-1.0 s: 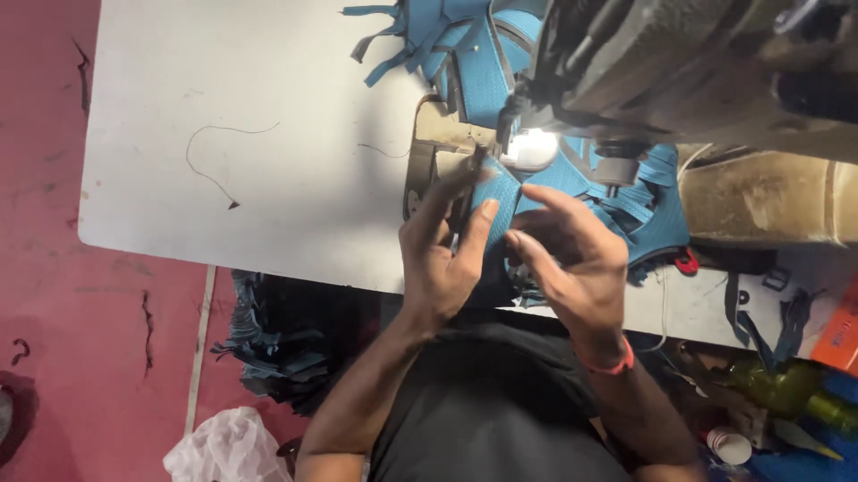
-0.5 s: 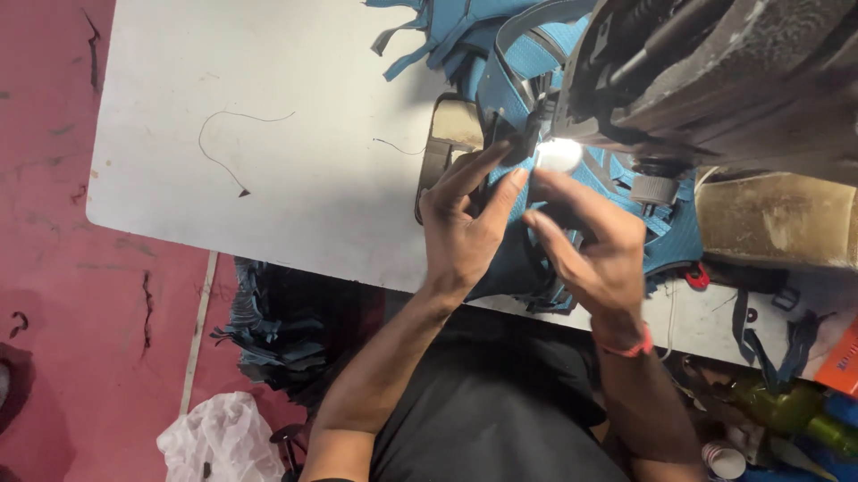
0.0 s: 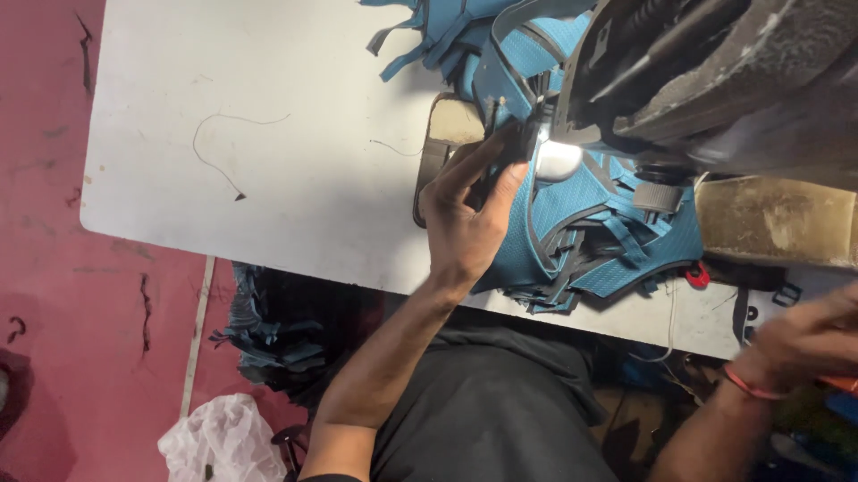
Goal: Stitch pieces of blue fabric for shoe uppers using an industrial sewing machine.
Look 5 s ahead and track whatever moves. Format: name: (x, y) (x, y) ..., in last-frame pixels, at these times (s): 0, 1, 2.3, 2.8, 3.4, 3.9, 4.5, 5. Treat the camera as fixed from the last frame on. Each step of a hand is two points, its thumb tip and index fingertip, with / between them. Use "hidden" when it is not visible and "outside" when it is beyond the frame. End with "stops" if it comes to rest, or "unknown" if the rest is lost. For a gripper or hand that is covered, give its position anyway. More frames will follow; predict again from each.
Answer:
blue fabric shoe upper with grey trim: (509, 181) (516, 164) (490, 180) (497, 146) (483, 117) (465, 123) (491, 125) (485, 120)
right hand: (841, 306)/(844, 319) (514, 200)/(542, 171) (515, 185)/(519, 160) (505, 194)/(511, 167) (498, 186)/(502, 162) (538, 180)/(527, 152) (834, 290)/(823, 299) (818, 290)/(840, 298)

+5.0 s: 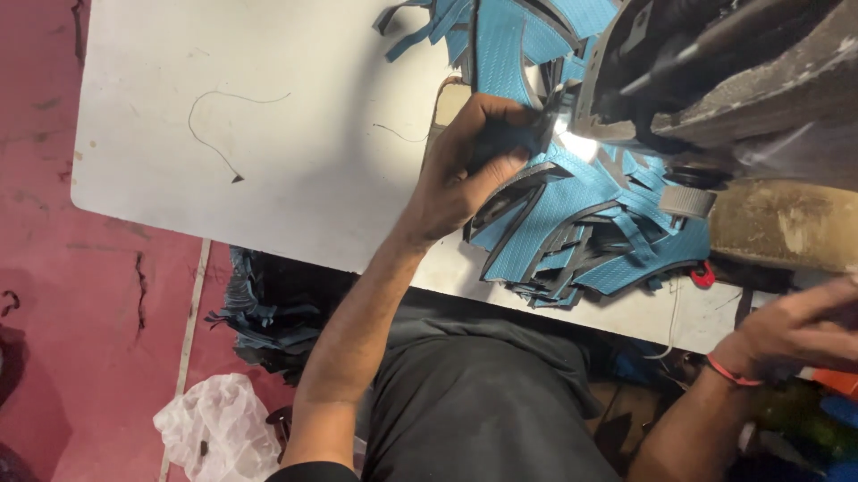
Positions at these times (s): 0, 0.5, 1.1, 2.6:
blue fabric shoe upper with grey trim: (509, 100) (502, 109) (509, 142) (506, 82)
left hand: (519, 159)/(520, 123) (524, 142)/(517, 110) (528, 202)/(516, 164) (526, 127)/(524, 76)
right hand: (833, 294)/(854, 303) (571, 187)/(586, 152) (545, 171)/(552, 143) (776, 248)/(772, 234)

